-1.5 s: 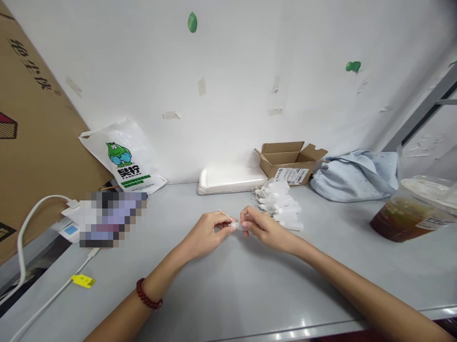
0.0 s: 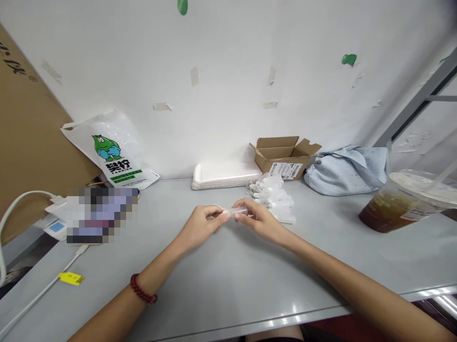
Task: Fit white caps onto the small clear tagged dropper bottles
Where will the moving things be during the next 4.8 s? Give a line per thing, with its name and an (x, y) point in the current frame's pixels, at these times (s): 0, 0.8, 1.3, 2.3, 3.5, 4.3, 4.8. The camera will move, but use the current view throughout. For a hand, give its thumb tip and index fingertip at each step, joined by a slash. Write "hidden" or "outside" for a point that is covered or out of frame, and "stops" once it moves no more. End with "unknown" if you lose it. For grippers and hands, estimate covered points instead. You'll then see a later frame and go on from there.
small clear dropper bottle with white cap: (236, 212) (237, 214) (233, 214) (242, 201) (236, 208) (237, 208) (218, 197)
left hand: (231, 213)/(231, 222) (235, 217)/(226, 235) (232, 210)/(228, 230) (221, 203)/(225, 209) (224, 204)/(226, 214) (226, 207)/(225, 217) (209, 199)/(207, 206)
right hand: (232, 214)/(234, 211) (236, 212)/(232, 214) (237, 206)/(238, 217) (248, 195)/(246, 207) (240, 202)/(241, 214) (240, 201)/(240, 212) (266, 181)/(262, 177)

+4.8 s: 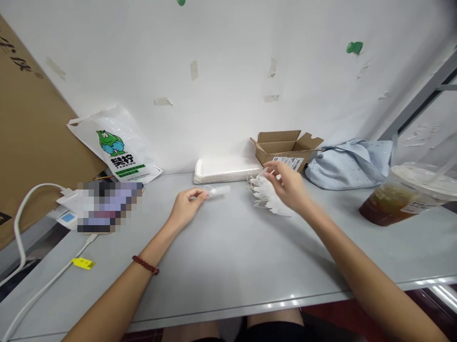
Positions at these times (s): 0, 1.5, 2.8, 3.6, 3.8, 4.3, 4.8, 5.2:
small clear dropper bottle with white cap: hidden (262, 181) (240, 196) (238, 198) (238, 197) (235, 202) (234, 205) (235, 200)
left hand: (210, 193)/(208, 200) (218, 197)/(220, 196) (224, 201)/(225, 204) (223, 200)/(224, 203) (222, 199)/(224, 202) (223, 199)/(223, 205) (224, 202)/(222, 211) (221, 198)/(222, 204)
right hand: (266, 176)/(262, 172) (266, 183)/(261, 180) (248, 192)/(252, 207) (246, 193)/(249, 208) (248, 193)/(249, 208) (243, 199)/(249, 214) (241, 203)/(248, 219) (244, 196)/(248, 214)

